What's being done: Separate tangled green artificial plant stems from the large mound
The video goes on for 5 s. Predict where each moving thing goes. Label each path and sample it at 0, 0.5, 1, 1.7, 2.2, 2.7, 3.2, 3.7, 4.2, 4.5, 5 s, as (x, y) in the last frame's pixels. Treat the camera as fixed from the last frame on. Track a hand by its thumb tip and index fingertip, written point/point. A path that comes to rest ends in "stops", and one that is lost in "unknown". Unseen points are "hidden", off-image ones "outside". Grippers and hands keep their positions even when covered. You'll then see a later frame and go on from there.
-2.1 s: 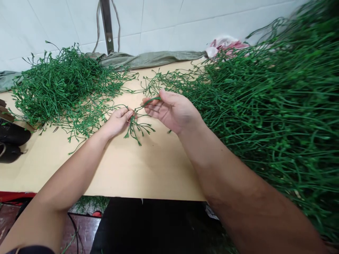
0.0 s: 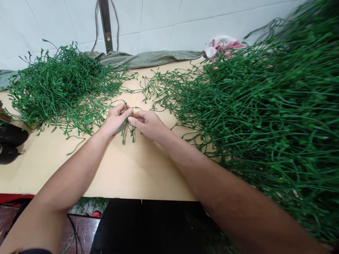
tangled green plant sprigs: (128, 126) (130, 125) (128, 124) (128, 121) (126, 120) (117, 116) (125, 121) (128, 122) (127, 124) (123, 123) (126, 118)
left hand: (136, 109)/(130, 113) (133, 106)/(129, 111) (132, 106)/(129, 111) (129, 106)/(126, 112) (129, 106)/(127, 112) (114, 97)/(113, 105) (126, 102)/(124, 109) (131, 108)/(128, 112) (132, 110)/(127, 113) (123, 106)/(122, 109) (120, 100)/(120, 106)
right hand: (127, 120)/(132, 123) (130, 115)/(138, 120) (133, 116)/(138, 123) (135, 115)/(138, 123) (134, 119)/(140, 127) (141, 110)/(144, 118) (130, 116)/(133, 119) (139, 105)/(138, 113) (133, 121)/(139, 128) (128, 126)/(135, 133) (139, 113)/(138, 115)

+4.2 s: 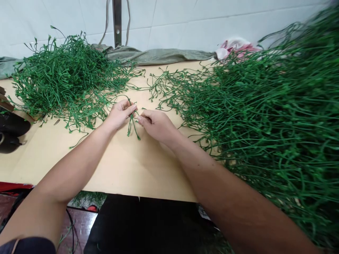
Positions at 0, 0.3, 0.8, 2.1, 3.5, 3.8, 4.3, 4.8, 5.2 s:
tangled green plant sprigs: (132, 121) (128, 119) (131, 115) (136, 113) (137, 109) (129, 115) (133, 104) hidden hidden
left hand: (138, 106)/(133, 109) (129, 102)/(128, 105) (127, 95)/(126, 101) (130, 95)/(130, 102) (135, 100)/(134, 106) (123, 97)/(124, 103) (140, 109)/(136, 116) (142, 120)/(143, 119) (140, 109)/(139, 112)
right hand: (138, 118)/(145, 125) (134, 123)/(140, 130) (145, 110)/(144, 112) (145, 109)/(141, 116) (137, 104)/(144, 112) (114, 140)/(120, 147) (200, 80)/(236, 63) (122, 114)/(123, 116) (158, 82)/(158, 93)

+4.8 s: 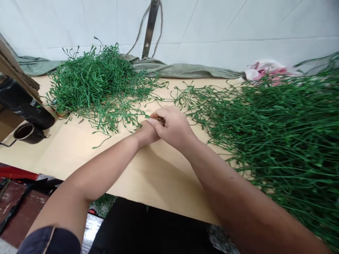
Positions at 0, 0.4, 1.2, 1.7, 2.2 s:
tangled green plant stems: hidden (182, 100) (160, 116) (158, 120) (160, 117)
left hand: (166, 129)/(167, 128) (167, 117)/(166, 120) (156, 106)/(155, 113) (157, 110)/(157, 112) (162, 110)/(158, 115)
right hand: (149, 120)/(149, 122) (194, 93)/(191, 103) (158, 117)/(163, 123) (165, 112)/(167, 115) (167, 112)/(170, 109)

